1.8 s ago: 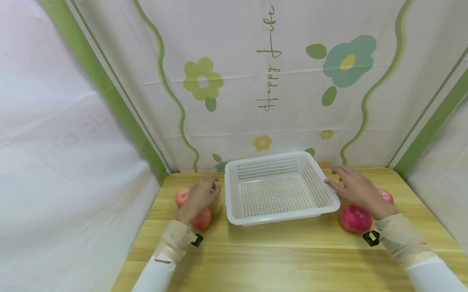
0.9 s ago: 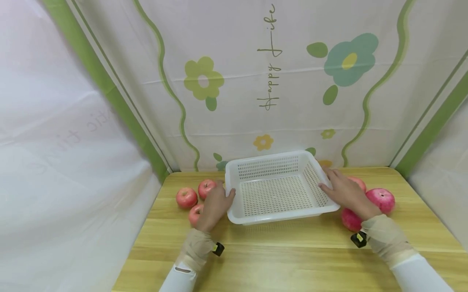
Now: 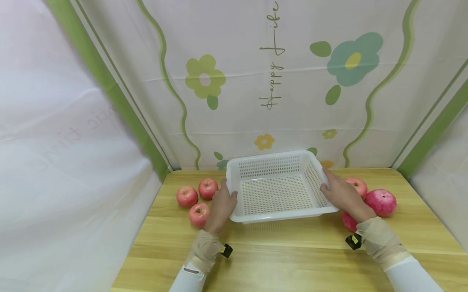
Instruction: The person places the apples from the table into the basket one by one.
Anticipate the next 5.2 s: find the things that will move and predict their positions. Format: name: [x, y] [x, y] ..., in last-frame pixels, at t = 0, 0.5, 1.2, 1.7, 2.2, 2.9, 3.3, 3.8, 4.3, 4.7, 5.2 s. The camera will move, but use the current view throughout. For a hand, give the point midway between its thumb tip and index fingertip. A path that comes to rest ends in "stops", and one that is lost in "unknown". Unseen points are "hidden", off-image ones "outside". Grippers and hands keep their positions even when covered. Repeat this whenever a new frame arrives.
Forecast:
right hand: [325, 177] [326, 178] [327, 185] [327, 186] [327, 187] [326, 190] [326, 190] [325, 188] [335, 187] [344, 189] [343, 196]

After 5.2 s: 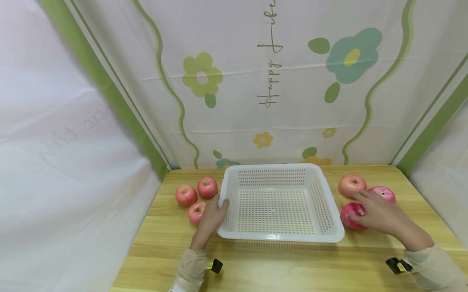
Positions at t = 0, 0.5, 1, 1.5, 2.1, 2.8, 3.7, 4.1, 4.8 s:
dark pinkish-red apple: [355, 217] [354, 216] [354, 215] [354, 214] [353, 211] [350, 206] [350, 199] [349, 196] [346, 189]
right hand: [348, 206] [346, 212] [346, 216] [348, 217] [347, 212] [347, 207] [347, 200] [346, 197] [344, 190]

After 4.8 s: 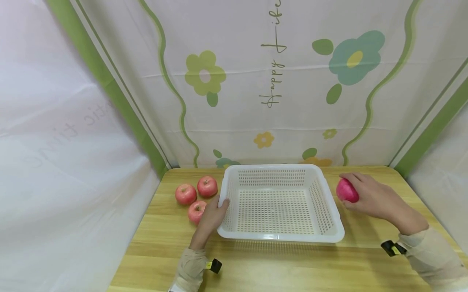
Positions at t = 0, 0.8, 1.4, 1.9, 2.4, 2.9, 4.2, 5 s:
dark pinkish-red apple: [349, 190] [344, 187] [339, 185] [334, 183] [329, 182] [324, 179] [313, 175] [304, 175]
right hand: [344, 191] [337, 187] [332, 185] [327, 185] [323, 183] [318, 180] [308, 176] [299, 176]

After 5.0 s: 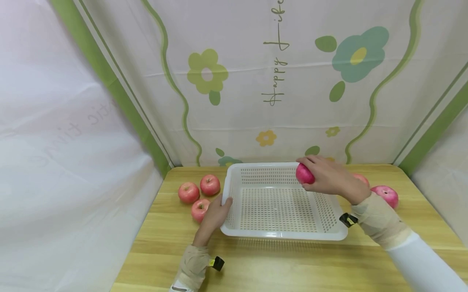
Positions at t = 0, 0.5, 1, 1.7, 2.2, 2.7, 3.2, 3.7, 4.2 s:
dark pinkish-red apple: [306, 174] [300, 173] [294, 174] [287, 175] [278, 174] [268, 176] [262, 179] [257, 181] [254, 182]
right hand: [302, 175] [296, 174] [290, 174] [283, 176] [273, 177] [262, 178] [257, 181] [252, 182] [250, 183]

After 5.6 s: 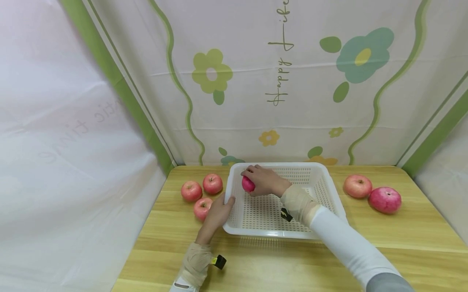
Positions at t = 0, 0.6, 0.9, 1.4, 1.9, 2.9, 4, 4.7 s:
right hand: [245, 186] [243, 188] [243, 191] [243, 192] [243, 191] [246, 190] [263, 185] [275, 181]

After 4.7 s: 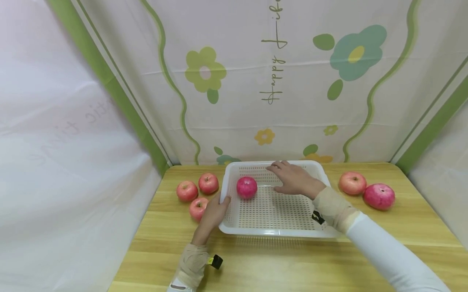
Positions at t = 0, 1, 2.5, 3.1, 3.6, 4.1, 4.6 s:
right hand: [271, 180] [294, 174] [321, 175] [335, 173] [344, 175] [346, 176] [348, 179]

